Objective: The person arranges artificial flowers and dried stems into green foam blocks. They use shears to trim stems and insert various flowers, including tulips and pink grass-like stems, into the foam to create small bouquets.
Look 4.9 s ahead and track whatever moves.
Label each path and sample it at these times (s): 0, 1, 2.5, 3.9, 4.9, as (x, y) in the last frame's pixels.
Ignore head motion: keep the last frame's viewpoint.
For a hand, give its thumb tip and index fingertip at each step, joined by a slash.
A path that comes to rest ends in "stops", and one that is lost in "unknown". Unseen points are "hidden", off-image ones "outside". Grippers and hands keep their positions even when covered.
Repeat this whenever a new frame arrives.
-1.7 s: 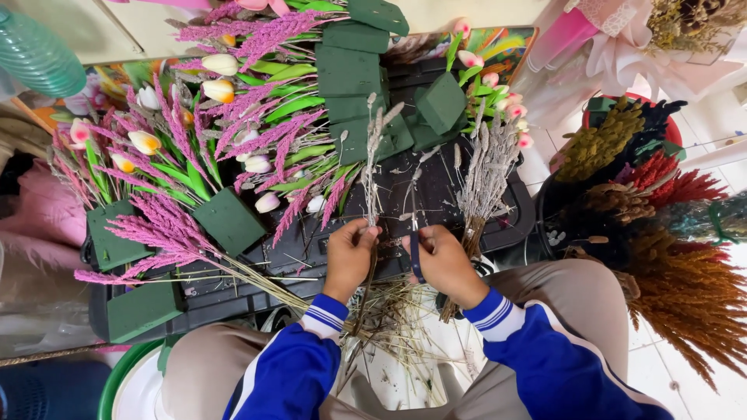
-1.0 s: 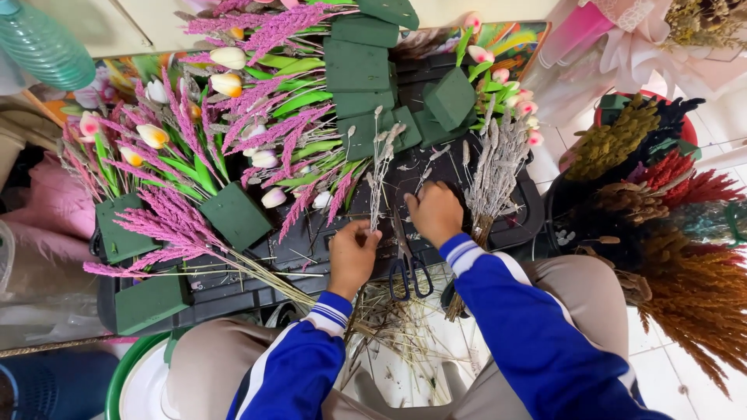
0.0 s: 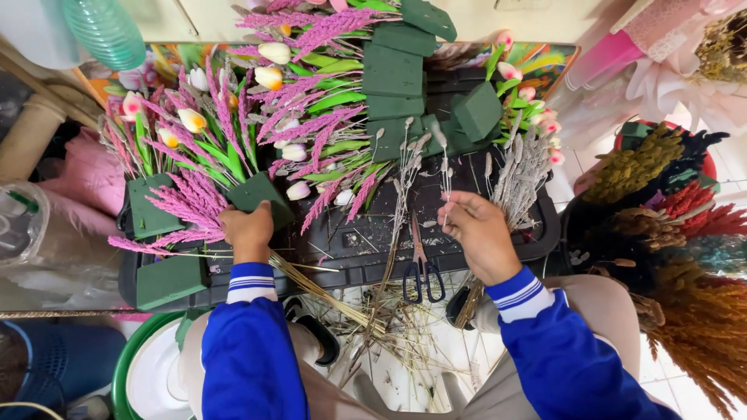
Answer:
cream tulip arrangement in green foam block: (231, 169) (195, 179) (407, 186) stops
short grey dried sprigs: (446, 177) (465, 179) (502, 176) stops
left hand: (268, 204)/(234, 209) (234, 229)/(209, 220) (398, 245)/(383, 221) stops
right hand: (448, 207)/(445, 198) (420, 220)/(415, 216) (453, 207)/(445, 206) (455, 208)/(448, 206) (446, 211)/(444, 211)

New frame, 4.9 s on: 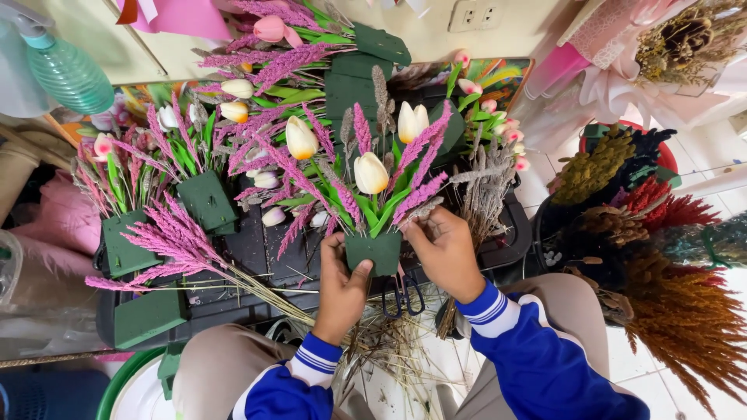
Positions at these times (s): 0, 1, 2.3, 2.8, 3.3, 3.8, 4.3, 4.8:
cream tulip arrangement in green foam block: (372, 208) (370, 211) (263, 200) (254, 207) (250, 215) stops
small bunch of long grey dried stems: (375, 209) (375, 209) (375, 209) (374, 209) (401, 209) (389, 203) (398, 201) (387, 205)
left hand: (369, 262)/(350, 238) (364, 259)/(345, 236) (298, 246)/(269, 236) (283, 255)/(256, 250) (304, 252)/(246, 241) (378, 246)/(378, 239) (383, 249)/(383, 243) (374, 245)/(374, 241)
right hand: (408, 224)/(406, 225) (418, 228)/(408, 222) (405, 257)/(406, 258) (366, 259)/(375, 253) (386, 250)/(383, 243) (392, 248)/(389, 240) (394, 239)/(391, 240) (397, 241)/(395, 243)

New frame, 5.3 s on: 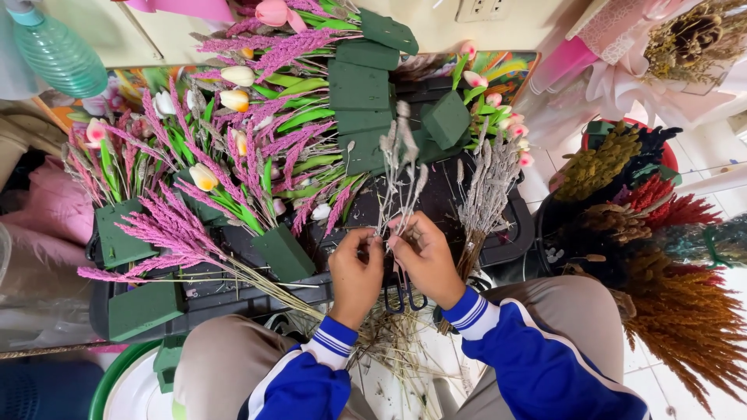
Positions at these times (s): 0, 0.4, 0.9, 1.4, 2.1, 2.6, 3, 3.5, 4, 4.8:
dark-handled scissors: (402, 281) (402, 281) (402, 281) (402, 281) (402, 281) (397, 267) (399, 287) (409, 285) (400, 289) (389, 244)
small bunch of long grey dried stems: (394, 198) (385, 201) (392, 195) (387, 199) (371, 198) (345, 193) (346, 194) (359, 194) (356, 197) (344, 196)
short grey dried sprigs: hidden hidden hidden hidden hidden hidden hidden hidden (372, 170) (380, 200)
left hand: (374, 239)/(375, 234) (365, 238)/(370, 232) (395, 246)/(385, 231) (362, 239)/(369, 238) (369, 235)/(374, 233) (354, 220)/(353, 216) (353, 222)/(355, 222) (368, 225)/(368, 226) (369, 224)/(365, 226) (353, 224)/(353, 229)
right hand: (393, 241)/(389, 231) (400, 230)/(396, 222) (396, 230)/(392, 233) (389, 235)/(388, 237) (389, 242)/(393, 239) (400, 301)/(411, 278) (402, 307)/(400, 291) (405, 304)/(402, 286) (394, 306)/(398, 295) (401, 260)/(407, 258)

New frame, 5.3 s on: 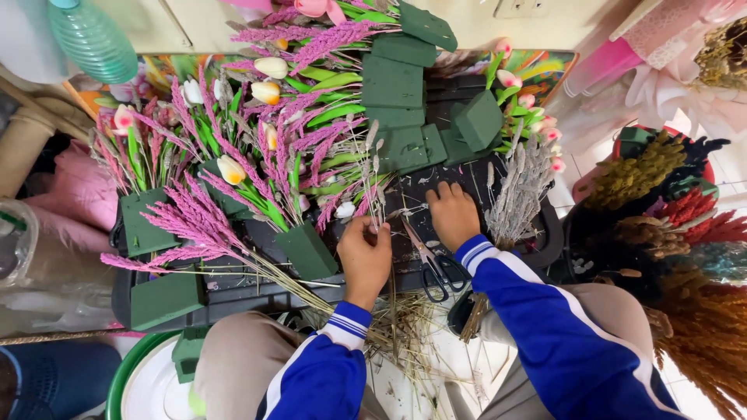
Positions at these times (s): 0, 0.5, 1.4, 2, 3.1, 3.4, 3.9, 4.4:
cream tulip arrangement in green foam block: (277, 208) (277, 208) (277, 208) (277, 208) (285, 209) (329, 211) (407, 203) (411, 204)
short grey dried sprigs: (409, 210) (443, 187) (409, 214) (407, 220) (232, 219) (161, 245) (292, 210) (345, 199)
left hand: (381, 226)/(380, 229) (394, 224)/(388, 221) (404, 223)/(407, 223) (394, 216)/(399, 217) (251, 216)/(236, 218) (212, 231)/(191, 231) (319, 213)/(308, 205) (352, 208)/(346, 196)
right hand: (437, 203)/(432, 196) (453, 220)/(452, 218) (429, 233)/(424, 234) (421, 245)/(423, 241) (312, 254)/(321, 237) (357, 257)/(358, 240) (421, 252)/(413, 240) (425, 255)/(417, 241)

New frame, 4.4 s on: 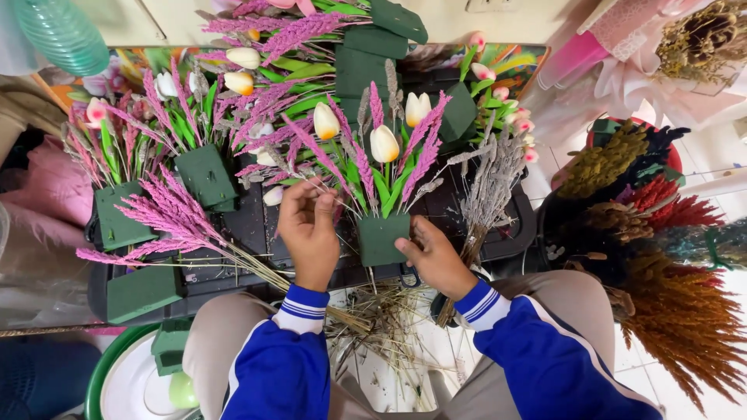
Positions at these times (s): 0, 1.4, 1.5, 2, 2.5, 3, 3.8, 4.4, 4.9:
short grey dried sprigs: (306, 177) (314, 167) (316, 167) (323, 170) (325, 168) (335, 173) (339, 180) stops
left hand: (322, 192)/(316, 180) (335, 190)/(327, 173) (340, 190)/(328, 173) (344, 193)/(334, 180) (347, 195)/(336, 182) (355, 202)/(344, 194) (356, 207)/(355, 208) stops

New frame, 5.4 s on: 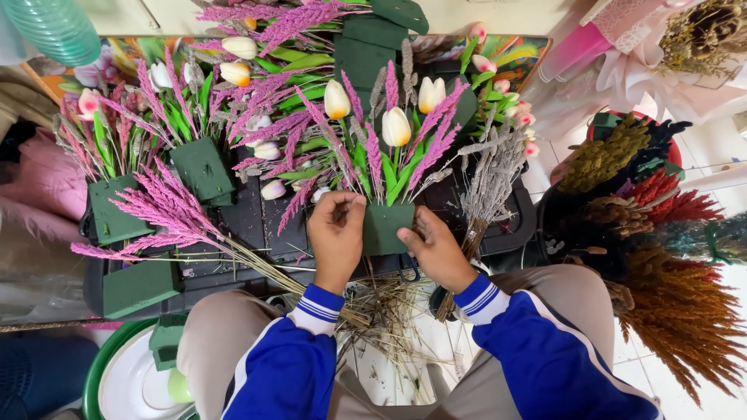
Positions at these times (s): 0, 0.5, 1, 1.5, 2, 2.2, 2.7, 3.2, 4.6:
cream tulip arrangement in green foam block: (390, 178) (389, 178) (388, 173) (399, 186) (411, 193) (404, 187) (393, 181) (380, 193) (173, 119)
short grey dried sprigs: (343, 173) (344, 173) (344, 169) (347, 196) (363, 216) (354, 200) (344, 182) hidden hidden
left hand: (358, 197)/(358, 198) (363, 203)/(361, 203) (357, 202)/(352, 193) (375, 210)/(367, 208) (380, 213)/(377, 210) (377, 211)/(372, 209) (366, 207)/(359, 205) (379, 227)/(365, 211) (161, 145)/(145, 141)
right hand: (400, 227)/(393, 216) (400, 226)/(394, 217) (400, 225)/(394, 213) (407, 222)/(406, 209) (416, 224)/(410, 230) (412, 223)/(407, 203) (403, 225)/(396, 209) (407, 231)/(399, 217) (404, 234)/(396, 209)

